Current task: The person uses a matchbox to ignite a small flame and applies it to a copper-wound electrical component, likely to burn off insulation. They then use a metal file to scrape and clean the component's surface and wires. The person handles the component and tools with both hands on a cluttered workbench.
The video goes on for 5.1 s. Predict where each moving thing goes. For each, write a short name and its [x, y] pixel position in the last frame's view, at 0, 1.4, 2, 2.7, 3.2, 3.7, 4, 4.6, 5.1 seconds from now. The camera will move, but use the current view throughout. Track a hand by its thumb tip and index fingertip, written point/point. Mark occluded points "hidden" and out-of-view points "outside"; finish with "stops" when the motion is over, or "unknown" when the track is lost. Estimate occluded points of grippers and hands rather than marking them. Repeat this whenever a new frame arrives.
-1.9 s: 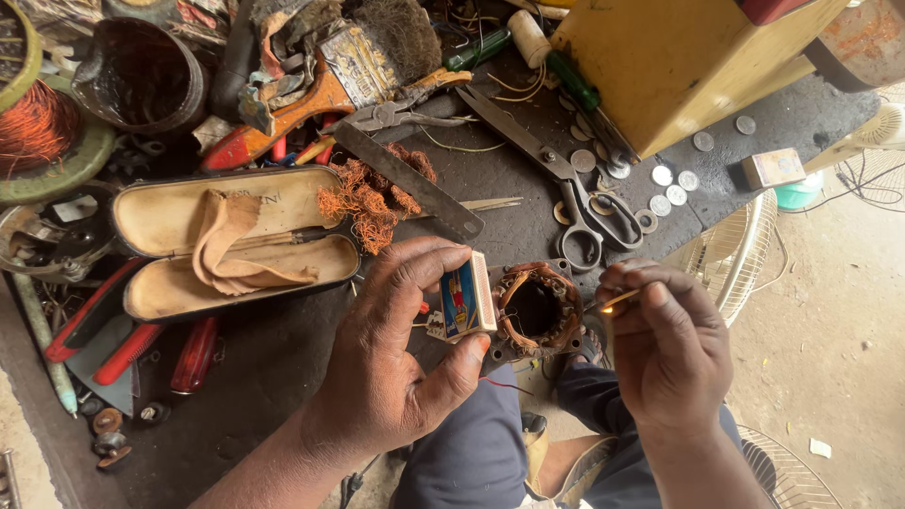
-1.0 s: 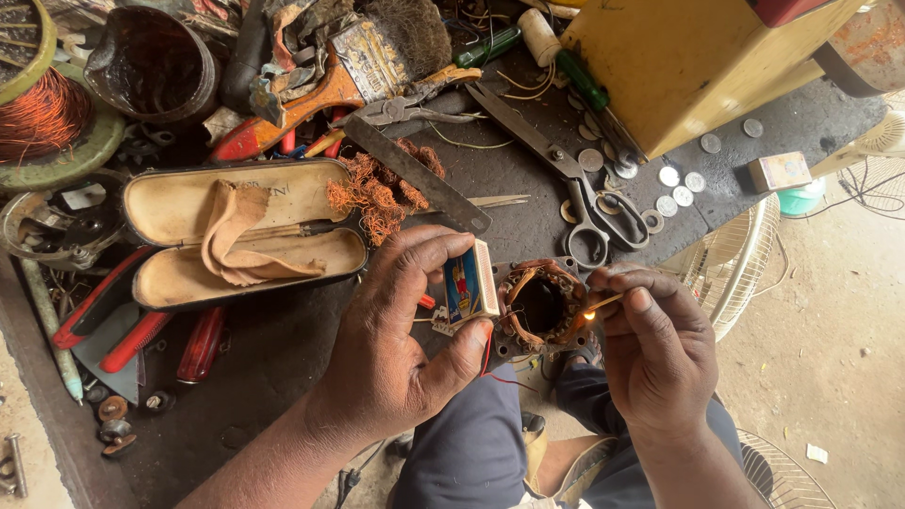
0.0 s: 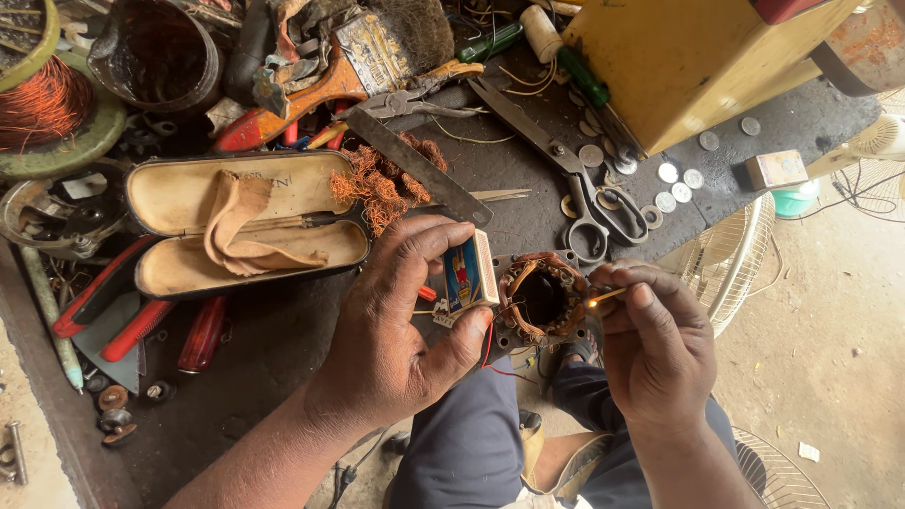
blue matchbox: [470, 273] [466, 269] [466, 269] [465, 264] [473, 256] [416, 220] [370, 209] [347, 220] [370, 205]
wooden matchstick: [608, 296] [575, 341] [574, 338] [595, 331] [609, 297] [639, 315] [634, 365] [601, 399] hidden
left hand: [483, 311]/[463, 229] [481, 306]/[460, 224] [481, 306]/[461, 223] [478, 303]/[458, 221] [480, 294]/[464, 209] [427, 259]/[396, 171] [384, 256]/[339, 184] [368, 248]/[317, 183] [385, 238]/[351, 153]
right hand: [644, 293]/[630, 277] [593, 365]/[603, 352] [593, 359]/[601, 349] [612, 353]/[625, 343] [625, 324]/[636, 307] [664, 340]/[676, 324] [657, 383]/[660, 368] [622, 416]/[617, 400] [610, 402]/[610, 372]

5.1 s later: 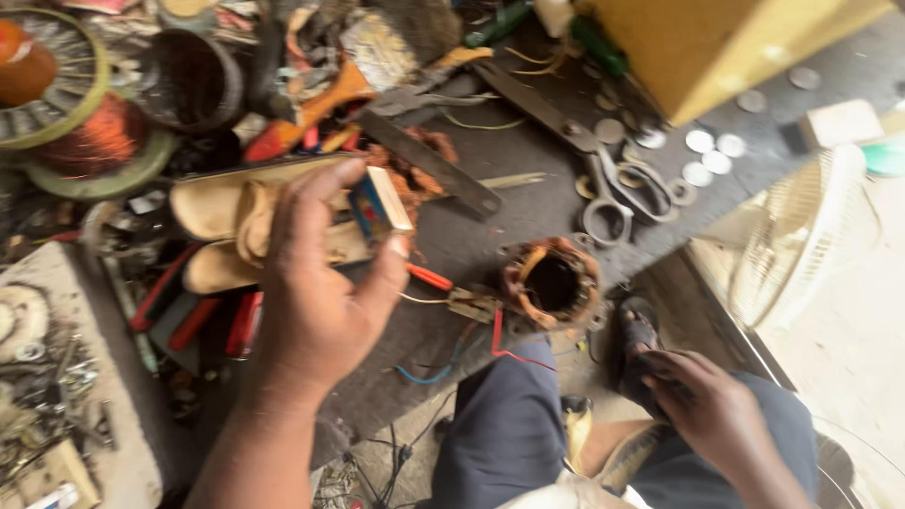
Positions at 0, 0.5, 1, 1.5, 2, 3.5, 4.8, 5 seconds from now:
blue matchbox: [379, 206] [383, 227] [410, 234] [440, 245] [439, 230] hidden [454, 216] [454, 216]
left hand: [397, 236]/[356, 159] [408, 265]/[357, 166] [429, 271]/[393, 182] [448, 267]/[433, 189] [446, 258]/[419, 178] [461, 273]/[474, 235] [473, 230]/[449, 167] [481, 232]/[456, 178]
right hand: [650, 387]/[650, 356] [624, 223]/[603, 197] [554, 217]/[546, 207] [556, 222]/[551, 209] [582, 171]/[578, 159] [546, 203]/[533, 193] [571, 172]/[550, 148] [525, 189]/[534, 184]

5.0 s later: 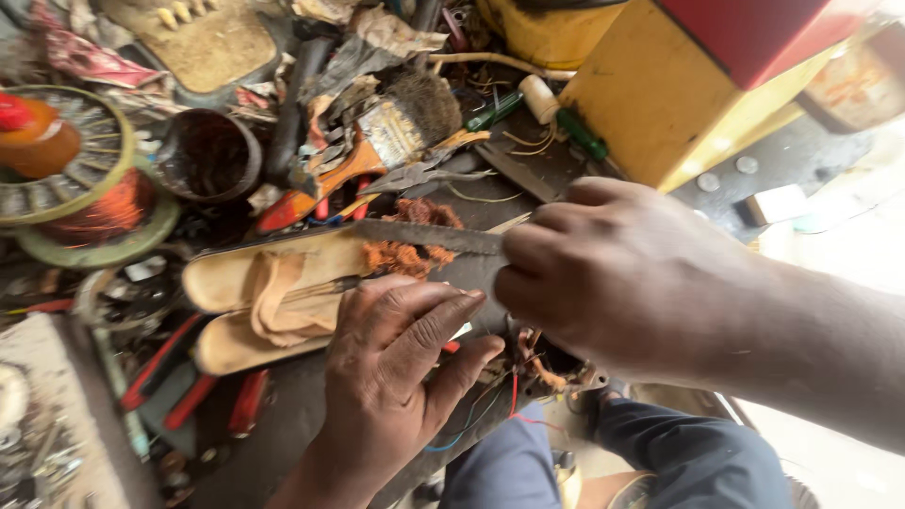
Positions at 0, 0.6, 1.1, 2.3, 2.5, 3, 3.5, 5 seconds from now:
flat metal file: [431, 236] [431, 237] [438, 222] [592, 404] [598, 401] [647, 418] [575, 427] [564, 372]
left hand: [493, 344]/[471, 297] [435, 307]/[424, 301] [431, 318]/[439, 319] [637, 358]/[615, 350] [584, 279]/[566, 279] outside outside [627, 354]/[611, 345]
right hand: [529, 293]/[538, 290] [488, 264]/[464, 232] [486, 228]/[471, 195] [618, 448]/[604, 415] [614, 459]/[611, 414] [586, 439]/[597, 417] [568, 453]/[578, 426] [586, 399]/[581, 371]

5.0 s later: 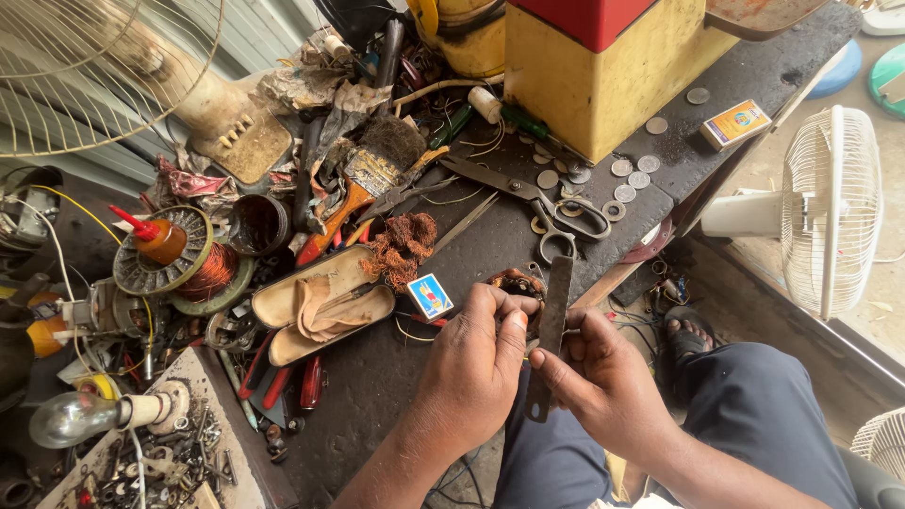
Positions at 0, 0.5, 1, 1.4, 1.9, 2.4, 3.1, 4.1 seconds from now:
flat metal file: [549, 336] [540, 332] [621, 289] [550, 349] [533, 333] [528, 322] [557, 340] [599, 301]
left hand: [520, 311]/[518, 306] [517, 315]/[516, 312] [494, 309]/[497, 305] [500, 309]/[502, 311] [506, 311]/[504, 313] [496, 303]/[498, 303] [494, 323]/[494, 319] [489, 311]/[492, 312]
right hand: [539, 355]/[540, 333] [526, 347]/[526, 320] [614, 330]/[607, 299] [595, 324]/[569, 303] [575, 320]/[541, 296] [576, 301]/[547, 281] [557, 343]/[553, 302] [602, 316]/[604, 268]

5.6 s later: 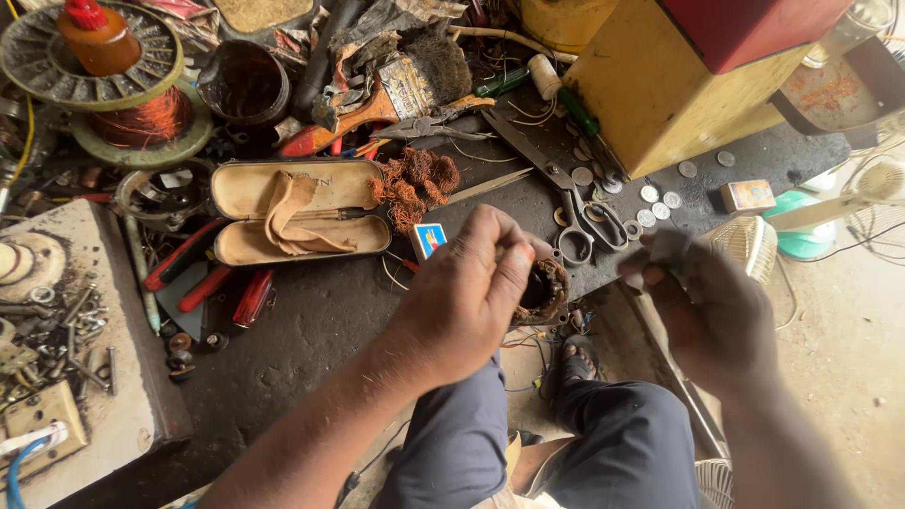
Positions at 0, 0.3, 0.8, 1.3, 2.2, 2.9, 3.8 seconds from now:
flat metal file: [667, 254] [623, 272] [587, 278] [579, 295] [619, 282] [594, 309] [599, 298]
left hand: [526, 245]/[516, 245] [494, 231]/[490, 232] [491, 244]/[480, 239] [495, 246]/[487, 239] stops
right hand: [651, 278]/[637, 262] [639, 293]/[631, 285] [583, 316]/[599, 273] [580, 313]/[590, 285] [620, 310]/[632, 279] [593, 318]/[618, 305] [582, 317]/[610, 342]

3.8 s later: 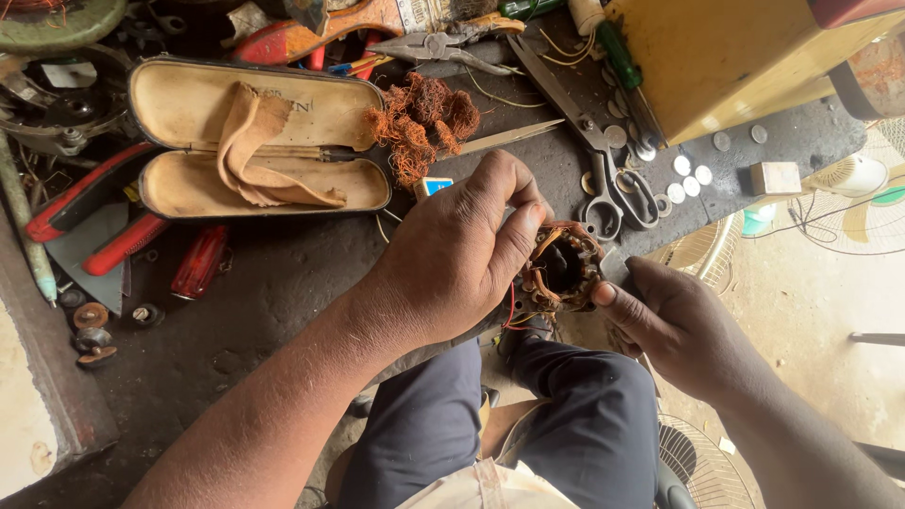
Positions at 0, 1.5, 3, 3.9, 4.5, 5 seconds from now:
flat metal file: [619, 274] [607, 287] [601, 395] [592, 376] [618, 389] [602, 385]
left hand: [539, 211]/[522, 199] [547, 189]/[543, 187] [641, 260]/[619, 241] [624, 235]/[590, 233] [626, 240]/[596, 227] [631, 251]/[603, 237]
right hand: [601, 294]/[621, 322] [616, 315]/[603, 283] [592, 336]/[586, 335] [585, 319]/[575, 318] [606, 332]/[598, 328] [591, 328]/[584, 323]

